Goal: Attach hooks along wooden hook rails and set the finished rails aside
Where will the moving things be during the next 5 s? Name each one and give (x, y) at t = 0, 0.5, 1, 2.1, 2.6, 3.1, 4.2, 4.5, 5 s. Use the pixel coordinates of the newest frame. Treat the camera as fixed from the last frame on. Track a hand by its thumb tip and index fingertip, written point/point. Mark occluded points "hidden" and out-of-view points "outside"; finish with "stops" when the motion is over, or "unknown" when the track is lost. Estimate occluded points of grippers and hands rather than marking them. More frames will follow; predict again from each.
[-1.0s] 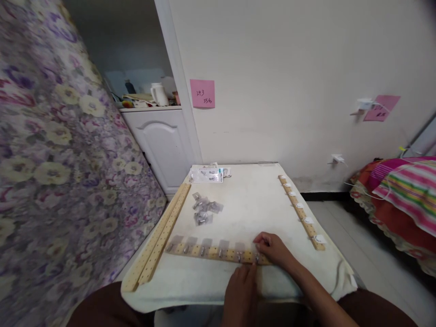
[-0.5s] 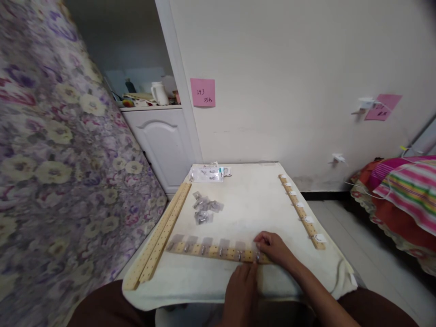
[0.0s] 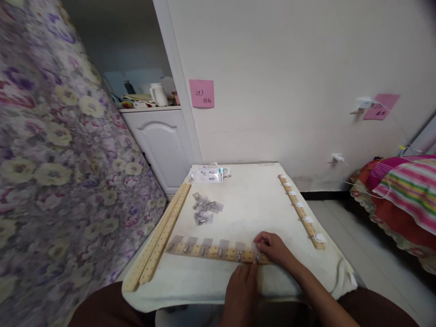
clear adhesive hook: hidden hidden hidden (203, 220) (204, 219) (239, 226) (275, 252) stops
left hand: (251, 285)/(257, 263) (251, 285)/(257, 263) (252, 286)/(257, 263) (195, 222)/(199, 222) (198, 225)/(201, 227) (237, 233)/(236, 235) (273, 289)/(280, 276) (271, 291)/(273, 267) (269, 286)/(273, 262)
right hand: (259, 246)/(256, 245) (257, 252)/(255, 246) (256, 252)/(255, 245) (269, 235)/(266, 234) (267, 237)/(265, 236) (262, 236)/(260, 234) (277, 247)/(276, 248) stops

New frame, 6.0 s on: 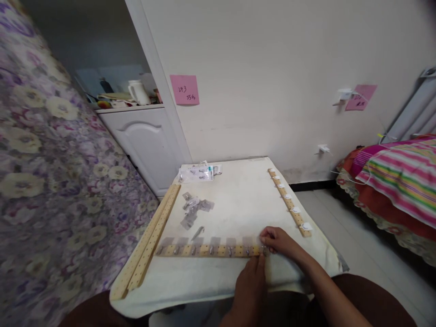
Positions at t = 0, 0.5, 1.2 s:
clear adhesive hook: (264, 246) (255, 254) hidden
left hand: (260, 279)/(263, 257) (260, 266)/(258, 266) unknown
right hand: (261, 240)/(263, 241) (254, 244)/(256, 244) (261, 261)/(258, 251)

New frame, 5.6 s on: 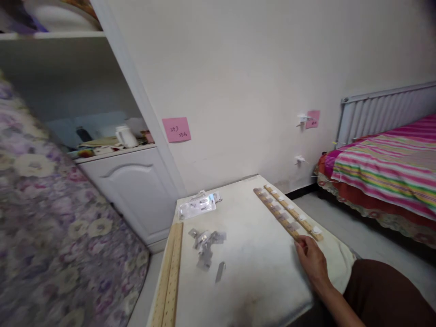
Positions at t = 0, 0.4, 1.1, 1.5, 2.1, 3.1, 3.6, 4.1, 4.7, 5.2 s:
perforated wooden rail: (174, 272) (174, 272) (174, 272) (174, 272) (173, 294) (180, 284) (208, 277) (236, 281) (258, 296) (260, 292)
clear adhesive hook: hidden (239, 311) (245, 300) (243, 297) (233, 264) stops
right hand: (296, 243)/(296, 239) (244, 299)/(242, 297) (248, 288)/(252, 296) (248, 289)/(249, 296) (244, 272)/(240, 261) (241, 276)/(237, 275) (225, 310)/(221, 288) (275, 301)/(256, 284) (289, 290)/(272, 289) (281, 290)/(267, 284)

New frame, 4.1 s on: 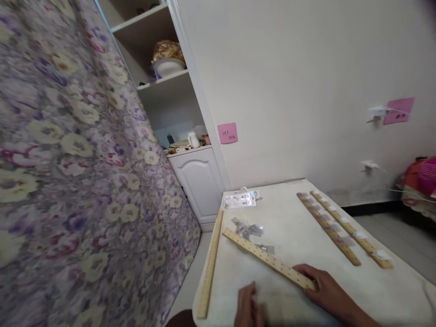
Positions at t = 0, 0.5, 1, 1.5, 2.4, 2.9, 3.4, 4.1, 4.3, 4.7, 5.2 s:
perforated wooden rail: (271, 261) (291, 281) (294, 281) (288, 278) (294, 281) (292, 281) (294, 282) (297, 285) stops
clear adhesive hook: (268, 249) (268, 249) (268, 249) (268, 249) (268, 249) (269, 249) (268, 253) (239, 281) (233, 283) (232, 288) (232, 288)
right hand: (309, 291)/(290, 270) (326, 290)/(307, 282) (318, 287)/(302, 276) (315, 280)/(300, 270) (307, 277)/(298, 265) (274, 252)/(273, 246) (272, 250)/(272, 252) (239, 273)/(234, 273) (232, 274)/(229, 275) stops

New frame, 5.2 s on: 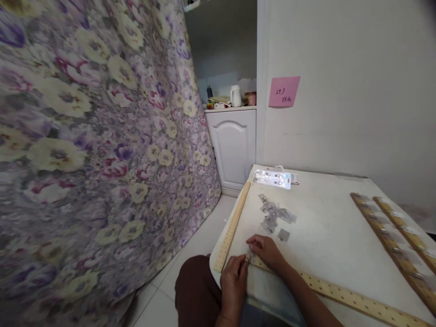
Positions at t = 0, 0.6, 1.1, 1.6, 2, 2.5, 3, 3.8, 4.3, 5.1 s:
right hand: (252, 246)/(247, 245) (252, 247)/(248, 244) (252, 251)/(248, 244) (253, 252)/(248, 243) (253, 252)/(249, 242) (260, 243)/(256, 242) (257, 253)/(257, 242) (253, 253)/(254, 246) (251, 253)/(253, 246) (283, 238)/(279, 234)

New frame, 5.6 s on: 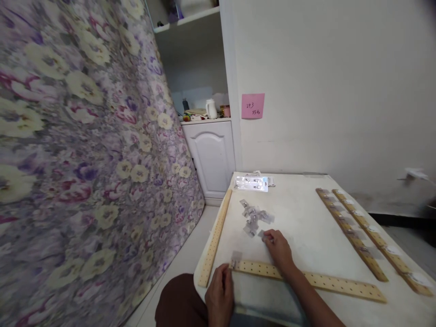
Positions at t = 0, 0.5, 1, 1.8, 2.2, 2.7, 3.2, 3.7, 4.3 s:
clear adhesive hook: (263, 235) (271, 243) (259, 270) (255, 269) (254, 264) stops
left hand: (230, 273)/(229, 267) (235, 275)/(234, 268) (273, 284)/(258, 265) (258, 276)/(249, 273) (257, 287)/(257, 278) (254, 299)/(252, 277) (252, 304)/(255, 275) stops
right hand: (267, 238)/(264, 235) (274, 238)/(272, 244) (263, 262)/(266, 267) (258, 259)/(253, 257) (258, 256)/(255, 255) (258, 256)/(255, 255) (258, 255)/(255, 255) (257, 255)/(255, 256) (253, 260)/(255, 256)

